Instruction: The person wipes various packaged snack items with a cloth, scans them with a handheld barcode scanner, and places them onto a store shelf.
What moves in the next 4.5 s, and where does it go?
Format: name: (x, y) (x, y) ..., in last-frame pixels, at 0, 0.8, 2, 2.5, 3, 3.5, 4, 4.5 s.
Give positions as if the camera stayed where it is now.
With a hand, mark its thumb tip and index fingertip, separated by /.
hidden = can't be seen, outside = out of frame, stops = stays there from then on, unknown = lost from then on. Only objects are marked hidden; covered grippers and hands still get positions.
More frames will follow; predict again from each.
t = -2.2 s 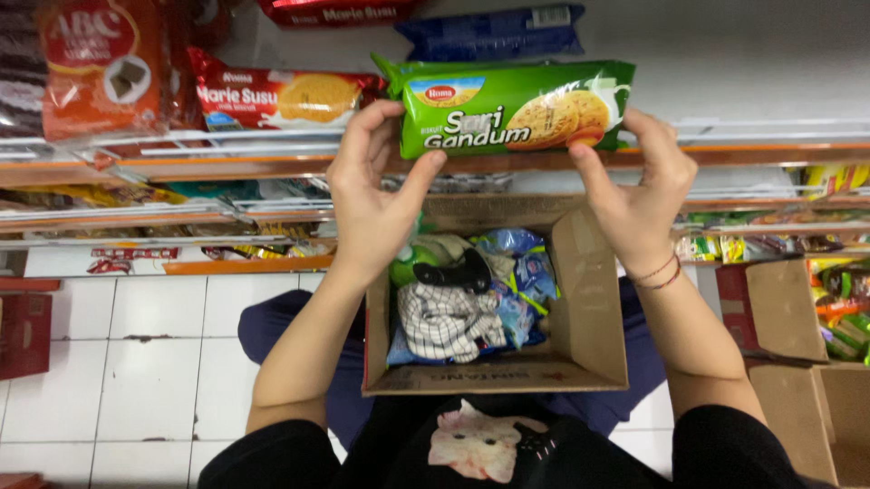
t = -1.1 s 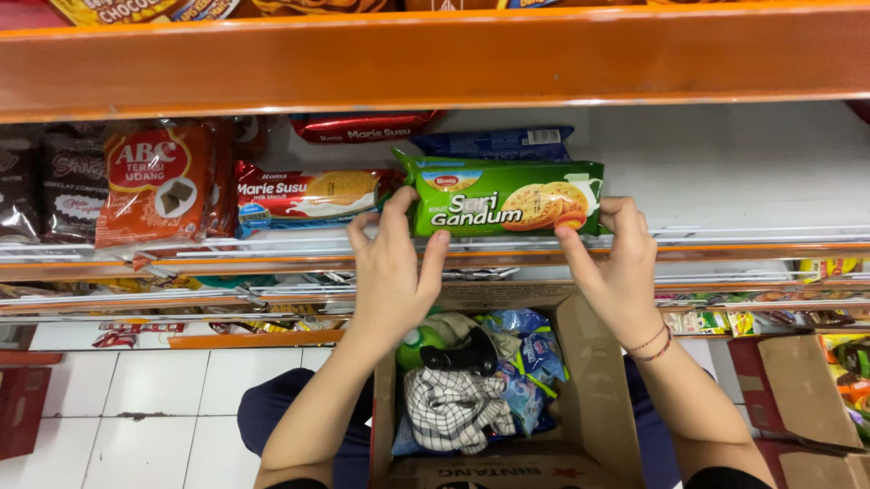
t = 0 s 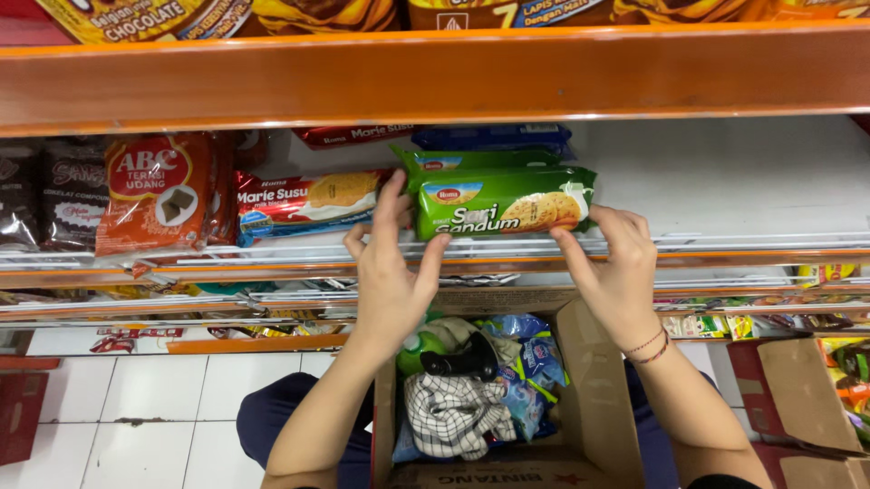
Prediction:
green Sari Gandum biscuit pack: (503, 201) (493, 219) hidden hidden hidden hidden hidden hidden
dark blue pouch with green trim: (542, 361) (542, 361) (542, 361) (540, 350) (538, 347) (533, 343) (528, 340) (523, 339)
light blue pouch with green trim: (525, 405) (525, 405) (525, 405) (525, 405) (535, 401) (552, 387) (529, 417) (529, 417)
left hand: (444, 241)/(400, 182) (438, 245)/(424, 204) (495, 340)/(499, 324) (515, 373)/(518, 358) (522, 402)/(523, 392) (551, 361)/(551, 334) (520, 405)/(507, 389) (509, 407)/(516, 387)
right hand: (558, 231)/(581, 214) (565, 229)/(574, 218) (545, 332)/(544, 319) (538, 341)/(546, 327) (537, 339)/(545, 325) (544, 334)/(545, 324) (540, 333)/(545, 320) (536, 332)/(540, 318)

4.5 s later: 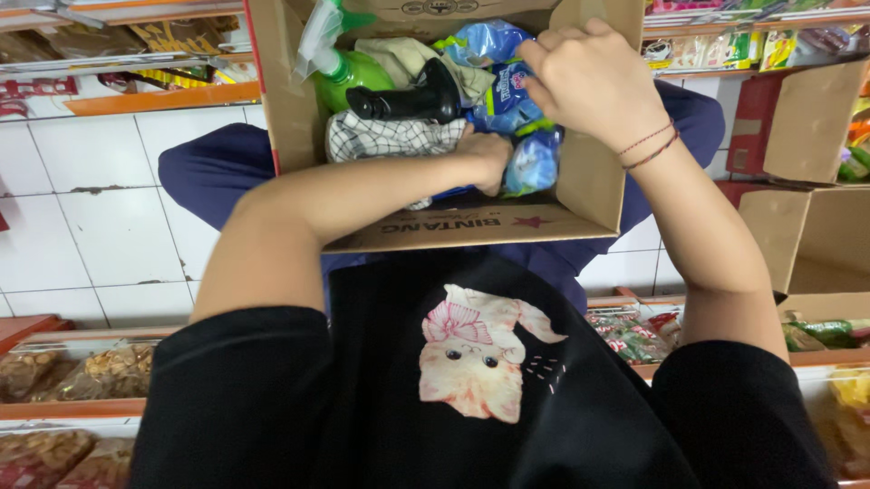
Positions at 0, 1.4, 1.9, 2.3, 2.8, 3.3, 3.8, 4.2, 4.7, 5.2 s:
blue Oreo BTS pack: hidden (478, 68) (557, 38) (572, 46) (581, 55) (517, 168) (545, 26) outside (542, 58) outside
beige cloth: (408, 60) (408, 60) (408, 60) (486, 99) (503, 120) hidden hidden hidden hidden outside
dark blue pouch with green trim: (511, 95) hidden (527, 149) stops
left hand: (488, 190)/(497, 167) (464, 109)/(491, 22) (445, 82)/(444, 76) (441, 78)/(441, 79) (502, 75)/(494, 85) (573, 82)/outside (549, 68)/outside (496, 247)/(552, 206) (564, 35)/outside (574, 155)/(655, 86)
right hand: (530, 86)/(538, 62) (512, 154)/(495, 56) (528, 92)/(524, 77) (538, 98)/(536, 84) (629, 54)/(548, 55) (559, 93)/outside (564, 28)/outside outside (576, 5)/outside (621, 66)/outside

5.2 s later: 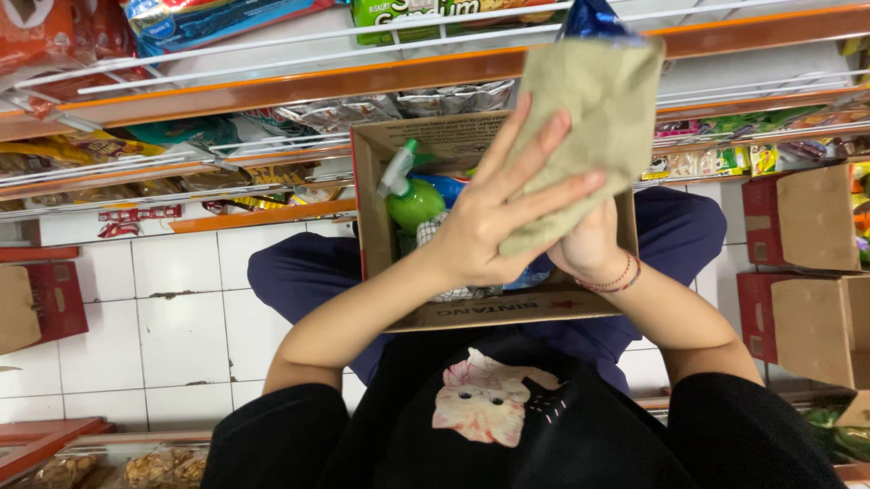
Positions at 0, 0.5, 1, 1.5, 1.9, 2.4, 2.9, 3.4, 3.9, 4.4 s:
blue Oreo BTS pack: (593, 24) (645, 128) (659, 138) (673, 147) (554, 174) (557, 172) (560, 113) (592, 42) (582, 69) (596, 74)
beige cloth: (587, 129) (466, 175) (578, 119) (496, 198) (464, 186) (472, 186) hidden hidden hidden hidden
white checkered cloth: (438, 242) (438, 242) (438, 242) (438, 242) (438, 242) (431, 263) (471, 231) (526, 188) (530, 255) (563, 237)
left hand: (564, 222)/(598, 178) (442, 209)/(457, 169) (560, 214)/(586, 135) (486, 238)/(509, 212) (476, 247)/(491, 221) (442, 249)/(449, 231) unknown
right hand: (590, 168)/(562, 121) (669, 123)/(626, 90) (575, 165)/(551, 120) (745, 130)/(662, 97) (554, 166)/(542, 157) (549, 168)/(562, 126) (570, 150)/(550, 114) (588, 152)/(579, 93) (589, 116)/(550, 102) (555, 171)/(539, 148)

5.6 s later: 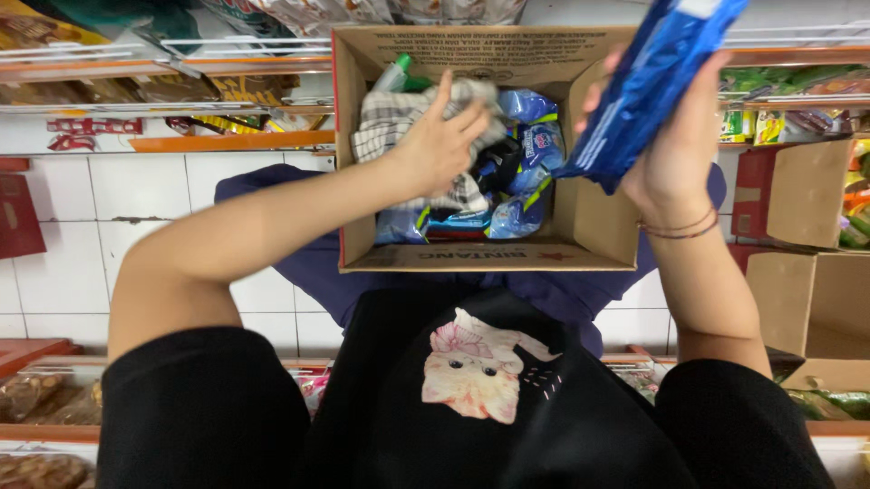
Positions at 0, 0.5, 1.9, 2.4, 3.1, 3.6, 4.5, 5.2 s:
blue Oreo BTS pack: (650, 88) (597, 94) (604, 117) (611, 115) (566, 122) (547, 122) (524, 18) outside
white checkered cloth: (415, 133) (418, 155) stops
black handheld barcode scanner: (498, 163) (512, 157) (538, 141) (507, 146) (491, 176) (493, 198) stops
left hand: (447, 180)/(450, 152) (482, 197)/(480, 178) (464, 229)/(481, 178) (461, 223)/(477, 171) (474, 167)/(488, 153) (530, 141)/(547, 70) (391, 72)/outside outside
right hand: (731, 64)/(635, 68) (637, 86)/(599, 72) (611, 144)/(582, 102) (621, 147)/(593, 97) (583, 164)/(586, 104) (550, 173)/(576, 81) (678, 60)/outside outside

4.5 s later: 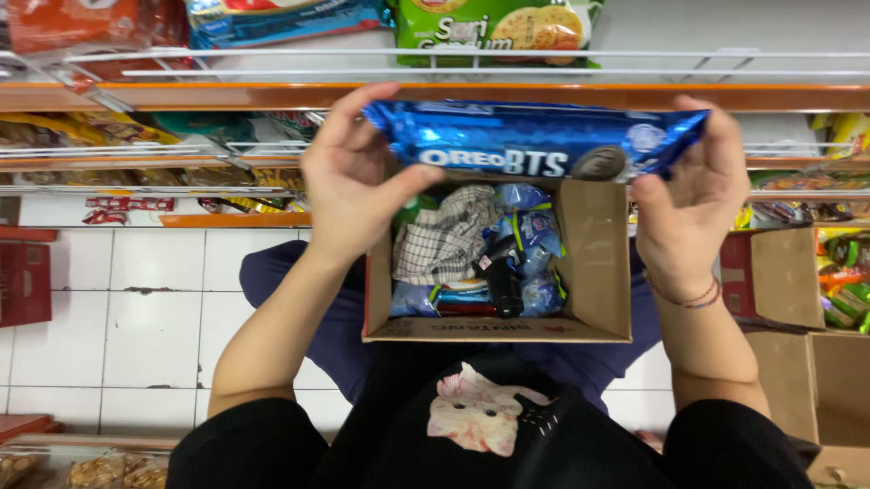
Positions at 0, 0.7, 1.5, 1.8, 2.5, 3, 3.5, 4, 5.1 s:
blue Oreo BTS pack: (533, 143) outside (279, 2) (282, 3) (296, 6) (275, 5) outside outside (286, 15)
left hand: (435, 173)/(398, 94) (205, 31)/outside (207, 35)/outside (210, 34)/outside (233, 40)/outside (242, 36)/outside (231, 32)/outside (255, 41)/outside (455, 112)/(439, 55)
right hand: (643, 176)/(679, 111) (416, 19)/outside (399, 31)/outside (403, 34)/outside (403, 32)/outside (380, 26)/outside (367, 26)/outside (351, 32)/outside (512, 131)/(506, 106)

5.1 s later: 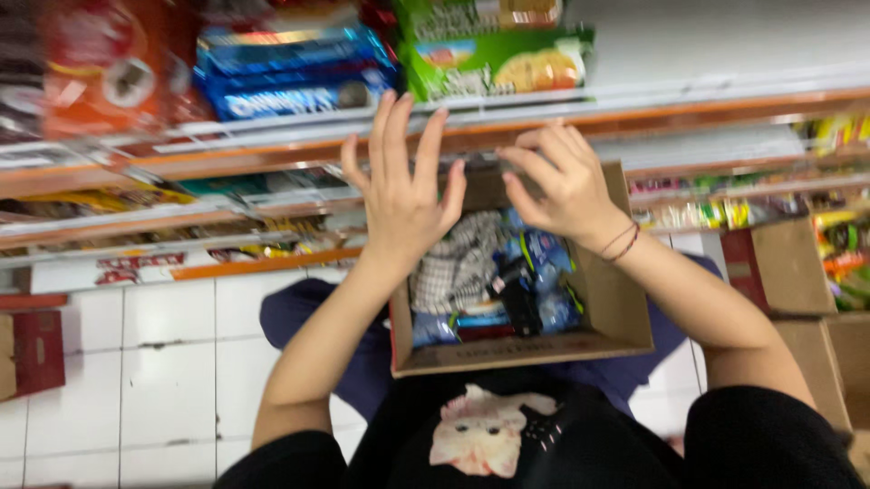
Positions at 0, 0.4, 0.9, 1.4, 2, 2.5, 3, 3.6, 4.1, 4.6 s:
white checkered cloth: (457, 262) (457, 262) (450, 253) (421, 298) (416, 301) (430, 309) (417, 286) (425, 287) (428, 309) (445, 318)
red Marie Susu biscuit pack: (483, 322) (483, 322) (483, 322) (483, 322) (483, 322) (483, 322) (483, 322) (489, 321) (504, 296) (533, 269)
left hand: (456, 162)/(438, 115) (509, 242)/(510, 224) (485, 280)/(494, 257) (446, 347)/(451, 313) (442, 282)/(440, 272) (451, 284)/(446, 275) (442, 298)/(441, 289) (455, 297)/(455, 283) (458, 312)/(450, 295) (494, 259)/(478, 222)
right hand: (510, 173)/(503, 152) (533, 244)/(544, 234) (540, 246)/(548, 231) (530, 259)/(527, 240) (458, 308)/(456, 301) (506, 310)/(476, 309) (549, 277)/(541, 268) (488, 332)/(472, 307) (489, 308)/(477, 265) (550, 295)/(515, 253)

